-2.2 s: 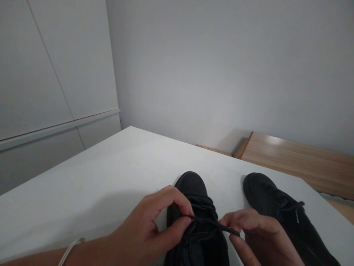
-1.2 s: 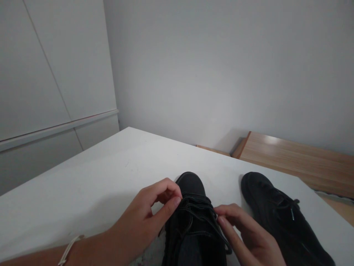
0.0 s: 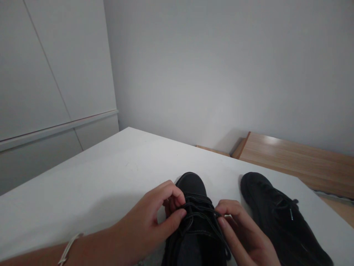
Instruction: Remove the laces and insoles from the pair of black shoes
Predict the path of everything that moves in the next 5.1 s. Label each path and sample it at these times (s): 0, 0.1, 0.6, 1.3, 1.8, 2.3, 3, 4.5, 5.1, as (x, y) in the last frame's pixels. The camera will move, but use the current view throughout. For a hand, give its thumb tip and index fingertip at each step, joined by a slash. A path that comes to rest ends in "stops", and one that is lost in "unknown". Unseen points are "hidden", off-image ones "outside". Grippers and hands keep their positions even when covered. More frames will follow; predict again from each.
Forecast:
black shoelace: (199, 210) (199, 210) (200, 207) (200, 205) (202, 203) (199, 206) (199, 205) (197, 201) (204, 202)
left hand: (181, 210)/(181, 214) (181, 209)/(179, 213) (180, 203)/(177, 209) (182, 191)/(172, 208) (173, 173)/(172, 194) (181, 192)/(173, 219) (183, 199)/(181, 203) (176, 202)/(173, 210) (172, 181)/(167, 196)
right hand: (221, 220)/(217, 216) (221, 221)/(219, 220) (227, 219)/(224, 216) (230, 212)/(225, 208) (256, 208)/(247, 207) (236, 213)/(229, 215) (220, 212)/(217, 205) (220, 211)/(216, 213) (256, 200)/(249, 203)

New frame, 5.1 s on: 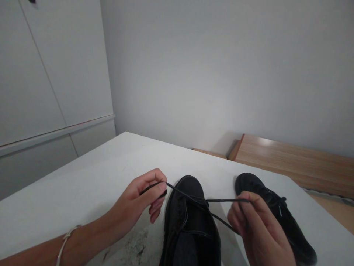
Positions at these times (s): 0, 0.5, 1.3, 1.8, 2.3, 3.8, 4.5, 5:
black shoelace: (197, 201) (197, 209) (192, 205) (193, 203) (200, 205) outside (217, 249) (217, 260)
left hand: (168, 182)/(163, 197) (162, 201)/(153, 229) (178, 200)/(181, 199) (178, 198)/(180, 204) (174, 195)/(177, 200) (196, 201)/(198, 228) (148, 168)/(144, 191) (116, 182)/(114, 210)

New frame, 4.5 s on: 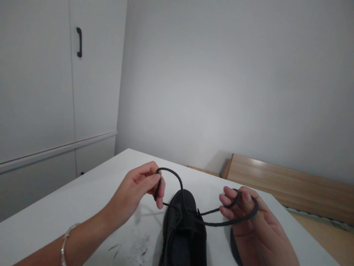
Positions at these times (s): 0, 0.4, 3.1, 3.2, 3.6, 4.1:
black shoe: (184, 231) (184, 231) hidden (184, 218) (185, 212) (182, 218)
black shoelace: (199, 221) (198, 226) (78, 232) stops
left hand: (162, 175)/(160, 188) (147, 181)/(143, 198) unknown
right hand: (243, 192)/(237, 191) (260, 202)/(252, 199) unknown

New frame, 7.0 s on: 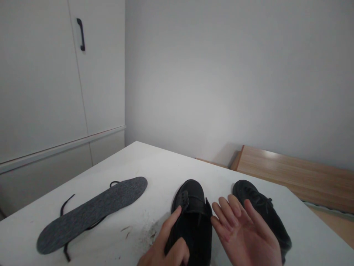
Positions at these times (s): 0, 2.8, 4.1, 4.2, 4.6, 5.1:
black shoe: (191, 223) (128, 154) stops
black shoe: (264, 214) (186, 205) (187, 202) (186, 203) (186, 204) (184, 208)
black shoelace: (264, 203) (264, 203) (203, 217) (199, 218) (189, 213) (196, 211)
left hand: outside/(192, 259) (183, 203)/(189, 203) (180, 209)/(185, 213) (177, 216)/(185, 208) (174, 209)/(183, 203) (169, 179)/(170, 188)
right hand: (244, 198)/(243, 218) (196, 209)/(195, 206) unknown

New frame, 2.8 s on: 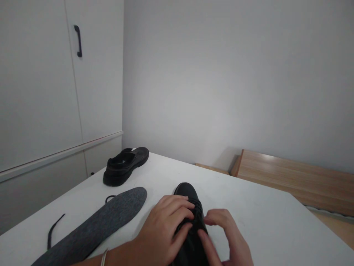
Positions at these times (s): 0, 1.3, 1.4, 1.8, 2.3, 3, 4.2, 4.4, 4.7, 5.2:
black shoelace: (197, 215) (203, 235) (203, 236) (194, 231) (200, 227) (193, 214) (192, 212) (192, 212) (193, 213) (196, 211)
left hand: (188, 223)/(195, 223) (186, 231)/(192, 237) (183, 240)/(192, 231) (179, 231)/(189, 224) (172, 195)/(173, 206) (177, 214)/(181, 218) (181, 211)/(181, 212) (180, 211)/(181, 215) (179, 208)/(180, 211) (173, 188)/(166, 191)

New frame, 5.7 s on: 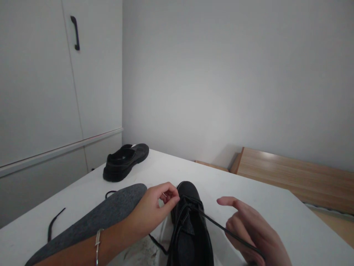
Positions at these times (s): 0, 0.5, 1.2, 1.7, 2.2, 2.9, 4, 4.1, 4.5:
black shoelace: (196, 210) (192, 204) (193, 201) (194, 199) (193, 213) (190, 202) (189, 181) outside (135, 214)
left hand: (178, 198)/(179, 202) (179, 200)/(181, 203) (164, 187)/(170, 184) (157, 166)/(160, 171) outside/(178, 265) (182, 194)/(186, 198) unknown
right hand: (234, 199)/(219, 206) (202, 207)/(201, 210) (215, 203)/(217, 200) (243, 196)/(239, 193) (278, 228)/(229, 234) (202, 199)/(198, 204) (284, 185)/(271, 190) (244, 194)/(233, 199) (182, 221)/(166, 205)

